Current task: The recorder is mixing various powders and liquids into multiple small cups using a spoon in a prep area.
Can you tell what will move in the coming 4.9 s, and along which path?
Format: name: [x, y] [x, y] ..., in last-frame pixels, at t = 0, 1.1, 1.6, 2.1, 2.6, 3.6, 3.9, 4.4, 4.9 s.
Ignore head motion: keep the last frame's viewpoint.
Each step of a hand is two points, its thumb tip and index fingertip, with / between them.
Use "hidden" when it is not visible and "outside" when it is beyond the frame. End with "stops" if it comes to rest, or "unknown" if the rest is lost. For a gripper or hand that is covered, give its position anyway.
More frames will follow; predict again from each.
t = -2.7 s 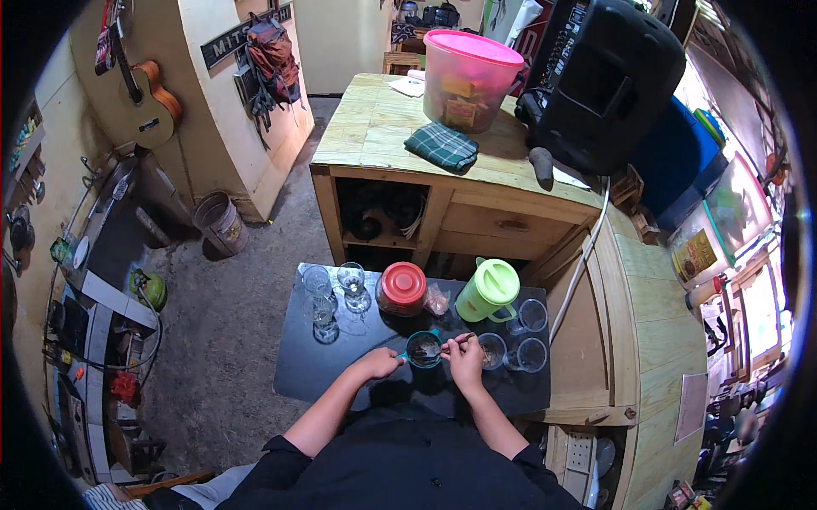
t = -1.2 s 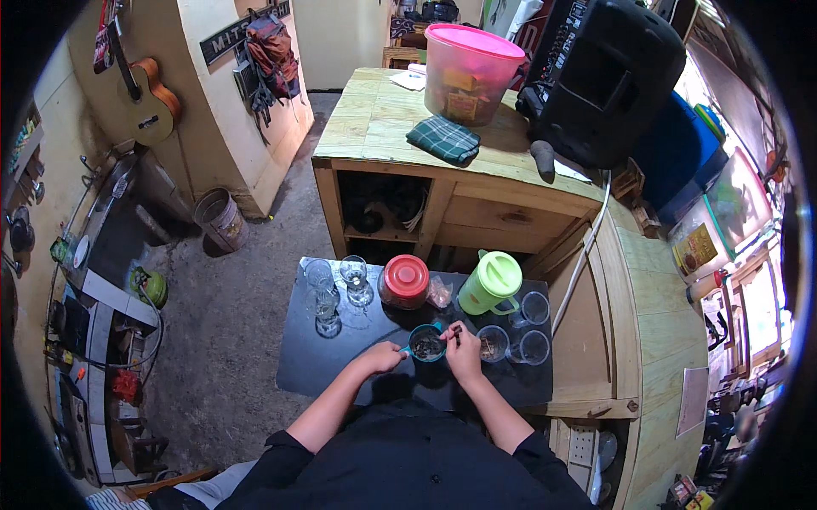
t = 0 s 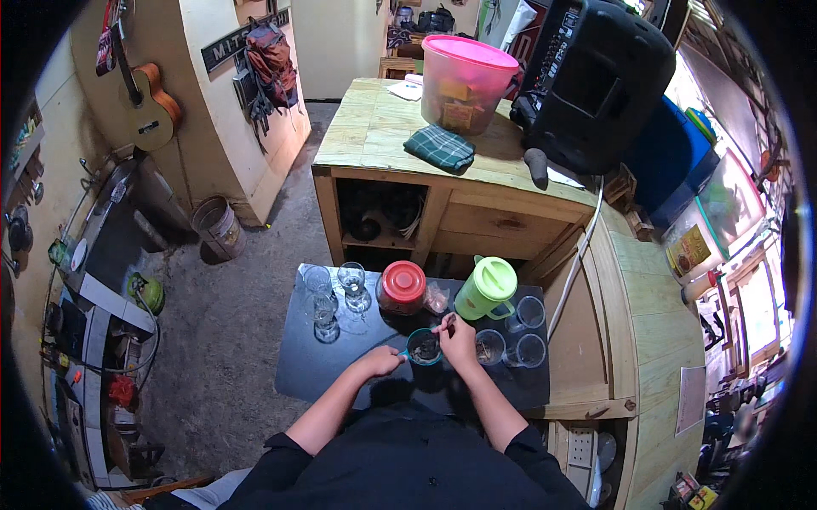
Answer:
metal spoon with dark handle: [439, 331] [437, 342] [450, 343] [441, 348] [440, 345] [442, 348] [437, 349] [438, 352] [446, 341]
right hand: [446, 326]/[447, 326] [443, 345]/[441, 340] [453, 338]/[458, 337] [441, 345]/[447, 344] [441, 342]/[446, 341] [446, 343]/[445, 343] [443, 348]/[442, 345] [445, 353]/[442, 350] [447, 337]/[451, 337]

